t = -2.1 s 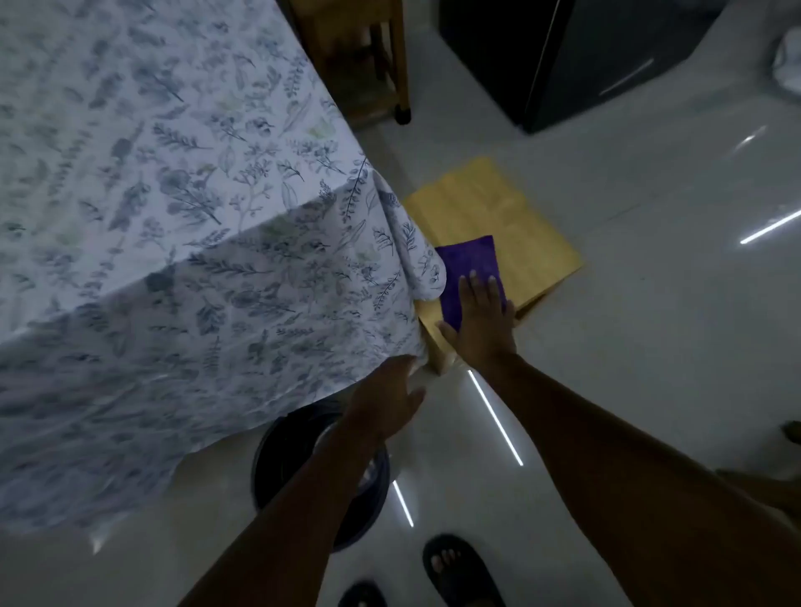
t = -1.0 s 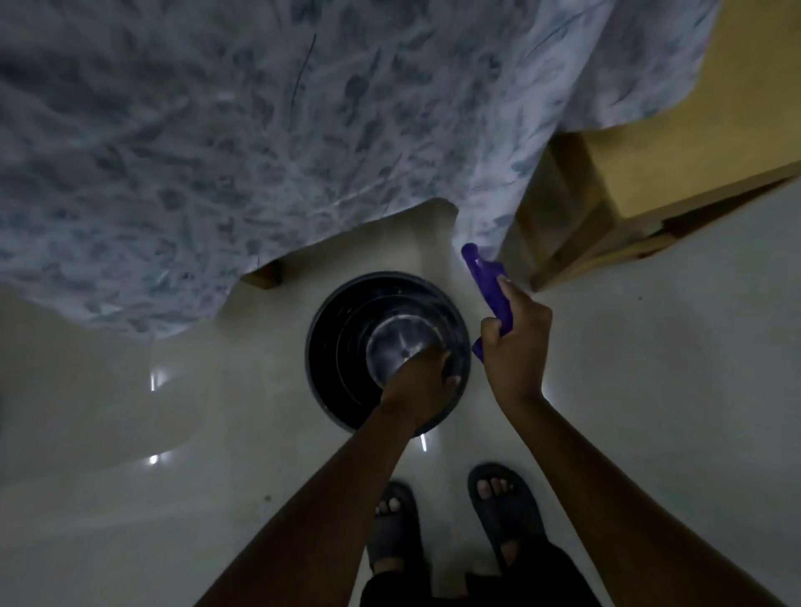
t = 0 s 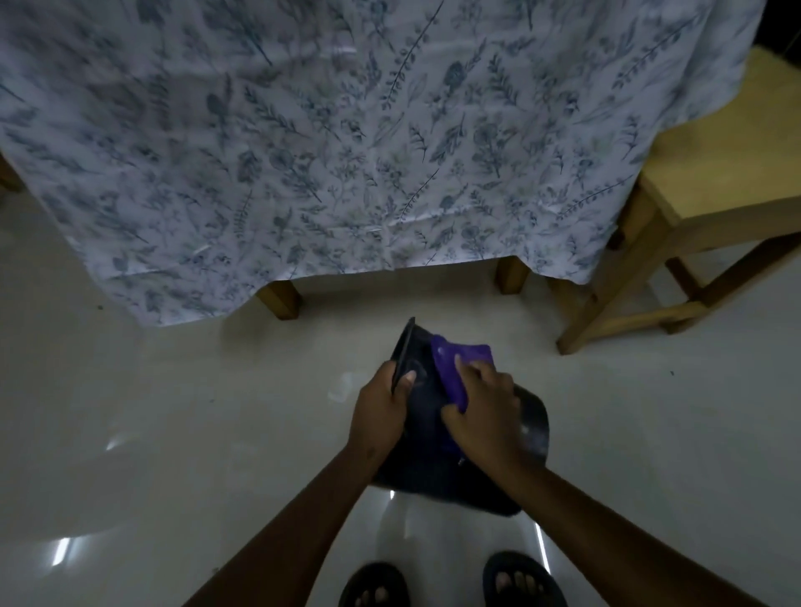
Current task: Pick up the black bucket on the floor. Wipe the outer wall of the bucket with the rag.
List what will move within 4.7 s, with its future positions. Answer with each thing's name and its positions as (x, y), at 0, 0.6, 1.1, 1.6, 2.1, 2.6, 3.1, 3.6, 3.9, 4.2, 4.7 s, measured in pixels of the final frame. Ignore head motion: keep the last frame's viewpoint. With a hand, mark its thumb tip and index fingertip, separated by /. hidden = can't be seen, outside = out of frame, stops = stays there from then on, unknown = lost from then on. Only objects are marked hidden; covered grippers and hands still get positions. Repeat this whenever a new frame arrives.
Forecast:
purple rag: (459, 375) (485, 426) (484, 415) (462, 415) (472, 416) (469, 397) (464, 408) (461, 413) (471, 374) (457, 396) (454, 385)
black bucket: (456, 423) (451, 442) (454, 437) (453, 437) (457, 433) (454, 424) (457, 418) (457, 419) (455, 422) (460, 415) (454, 422)
left hand: (410, 373)/(412, 375) (405, 405)/(395, 407) (404, 402)/(395, 407) (402, 402)/(393, 408) (406, 388)/(396, 398) (415, 355)/(405, 363) (418, 347)/(408, 356) (411, 348)/(406, 360) (409, 348)/(403, 359) (409, 342)/(406, 356) (402, 346)/(402, 361)
right hand: (444, 401)/(459, 359) (481, 389)/(482, 379) (459, 428)/(465, 397) (437, 437)/(439, 403) (440, 446)/(448, 407) (446, 418)/(454, 383) (440, 441)/(448, 401) (438, 435)/(444, 396) (460, 376)/(467, 357) (435, 409)/(438, 377) (435, 398)/(436, 372)

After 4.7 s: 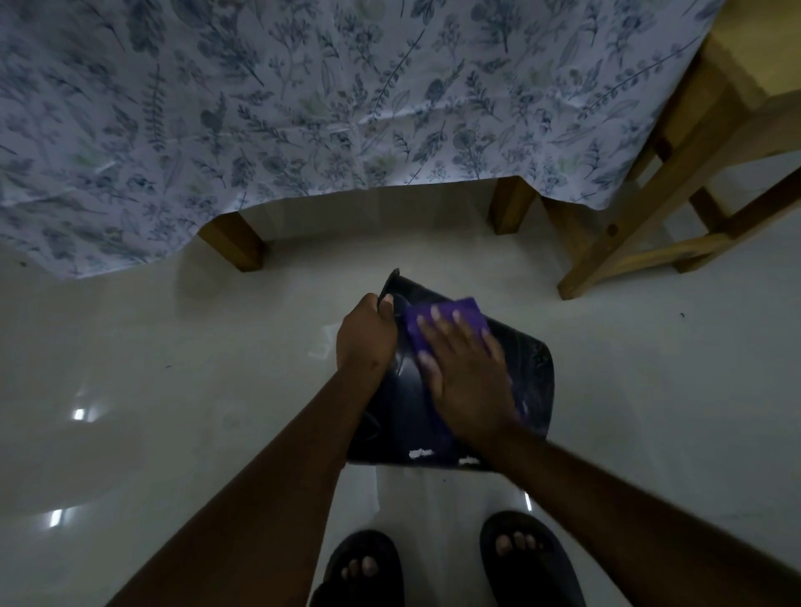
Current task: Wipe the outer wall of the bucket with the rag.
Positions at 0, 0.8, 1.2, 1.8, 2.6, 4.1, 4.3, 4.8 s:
purple rag: (448, 335) (467, 333) (476, 316) (466, 314) (449, 319) (438, 371) (443, 321) (455, 362)
black bucket: (448, 378) (449, 381) (461, 350) (445, 367) (441, 373) (448, 363) stops
left hand: (384, 292)/(385, 310) (379, 297)/(380, 318) (396, 318)/(390, 321) (383, 291)/(385, 310) (375, 303)/(379, 325) (375, 288)/(380, 312) (372, 299)/(380, 322) (372, 287)/(376, 308)
right hand: (427, 353)/(426, 322) (464, 318)/(465, 310) (469, 290)/(481, 264) (443, 313)/(444, 287) (423, 310)/(422, 296) (409, 398)/(415, 351) (420, 316)/(425, 296) (421, 404)/(435, 356)

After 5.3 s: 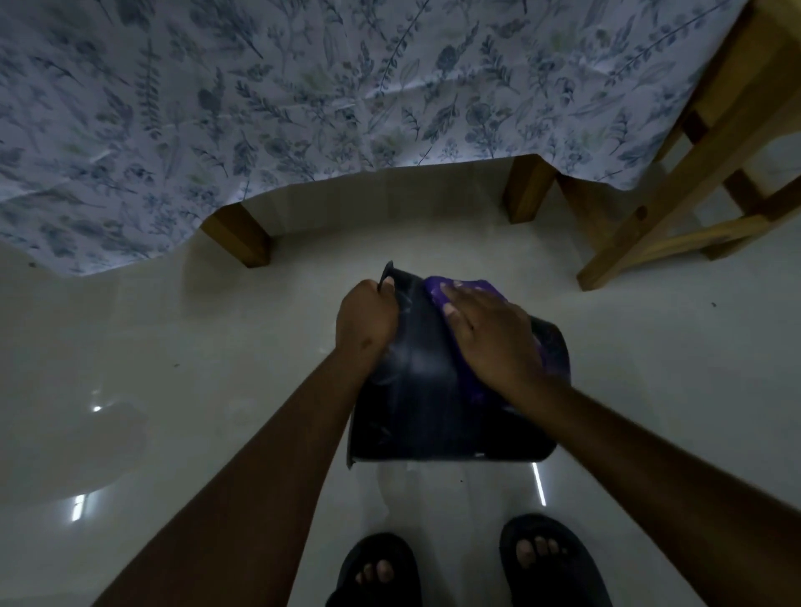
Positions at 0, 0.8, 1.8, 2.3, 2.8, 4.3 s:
purple rag: (473, 313) (475, 317) (469, 334) (488, 340) (451, 354) (465, 352)
black bucket: (453, 373) (458, 361) (450, 391) (450, 377) (449, 385) (447, 386)
left hand: (385, 271)/(383, 294) (398, 284)/(395, 300) (385, 286)/(382, 310) (400, 289)/(399, 291) (376, 295)/(379, 310) (385, 284)/(384, 303)
right hand: (448, 311)/(448, 291) (455, 275)/(449, 269) (445, 322)/(445, 304) (447, 352)/(458, 315) (427, 378)/(422, 339) (435, 381)/(430, 337)

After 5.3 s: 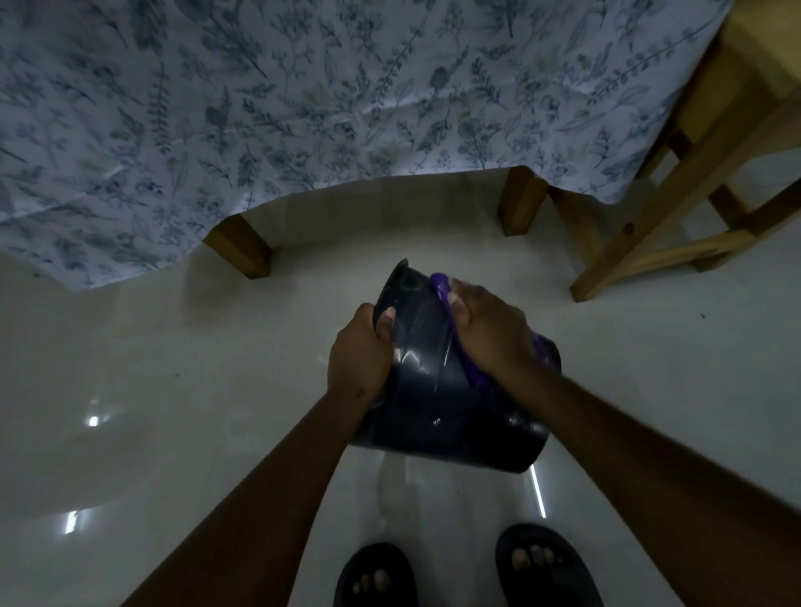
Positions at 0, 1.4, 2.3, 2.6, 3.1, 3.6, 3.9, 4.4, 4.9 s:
purple rag: (473, 335) (452, 351) (464, 336) (458, 317) (451, 333) (448, 385) (458, 323) (446, 335) (431, 416)
black bucket: (451, 373) (453, 380) (449, 388) (440, 379) (451, 355) (455, 355) (449, 370) (442, 396) (443, 391)
left hand: (389, 307)/(384, 326) (381, 316)/(382, 339) (380, 316)/(382, 340) (390, 322)/(387, 332) (384, 311)/(382, 327) (387, 300)/(385, 312) (384, 309)/(383, 324) (369, 326)/(371, 342) (377, 304)/(378, 323)
right hand: (461, 294)/(459, 285) (424, 365)/(430, 327) (450, 295)/(445, 296) (438, 305)/(435, 288) (424, 336)/(429, 301) (415, 427)/(424, 371) (441, 281)/(437, 284) (420, 326)/(418, 318) (403, 463)/(400, 406)

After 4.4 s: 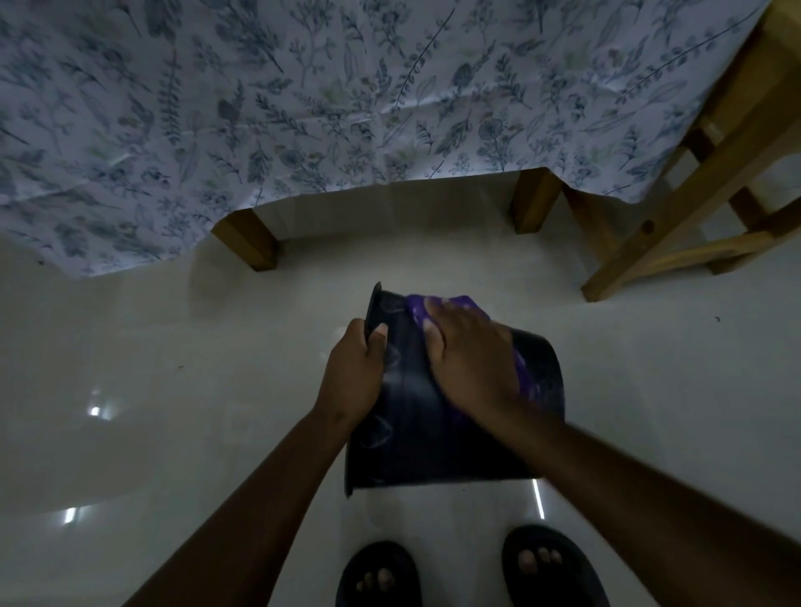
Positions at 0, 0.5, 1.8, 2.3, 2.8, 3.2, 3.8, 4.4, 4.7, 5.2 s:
purple rag: (458, 330) (441, 413) (465, 332) (475, 305) (468, 303) (452, 354) (448, 356) (483, 341) (479, 370) (486, 346)
black bucket: (453, 393) (453, 387) (457, 388) (470, 360) (474, 365) (464, 370) (466, 337) (474, 413) (481, 390) (486, 369)
left hand: (380, 320)/(381, 336) (388, 298)/(387, 317) (388, 297)/(388, 326) (385, 310)/(394, 335) (388, 289)/(399, 311) (387, 278)/(392, 299) (393, 261)/(399, 281) (414, 304)/(416, 333) (425, 291)/(425, 312) (414, 285)/(419, 308)
right hand: (431, 321)/(428, 313) (412, 460)/(410, 402) (427, 342)/(430, 310) (443, 312)/(448, 279) (444, 293)/(435, 275) (423, 397)/(418, 347) (427, 402)/(408, 356) (456, 335)/(449, 302) (448, 383)/(447, 339) (457, 371)/(450, 326)

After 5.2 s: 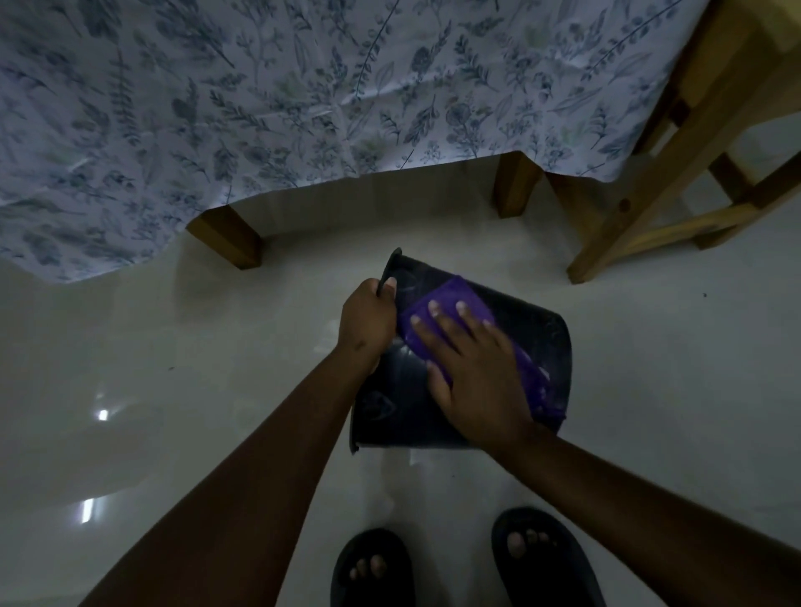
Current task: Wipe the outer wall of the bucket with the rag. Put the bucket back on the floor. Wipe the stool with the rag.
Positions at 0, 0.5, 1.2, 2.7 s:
purple rag: (461, 335) (450, 330) (549, 315) outside
black bucket: (461, 358) (452, 363) (375, 308) (468, 257)
left hand: (387, 277)/(394, 300) (379, 287)/(388, 311) (433, 382)/(447, 364) outside
right hand: (432, 361)/(424, 316) (459, 371)/(431, 320) (552, 273)/(536, 236) outside

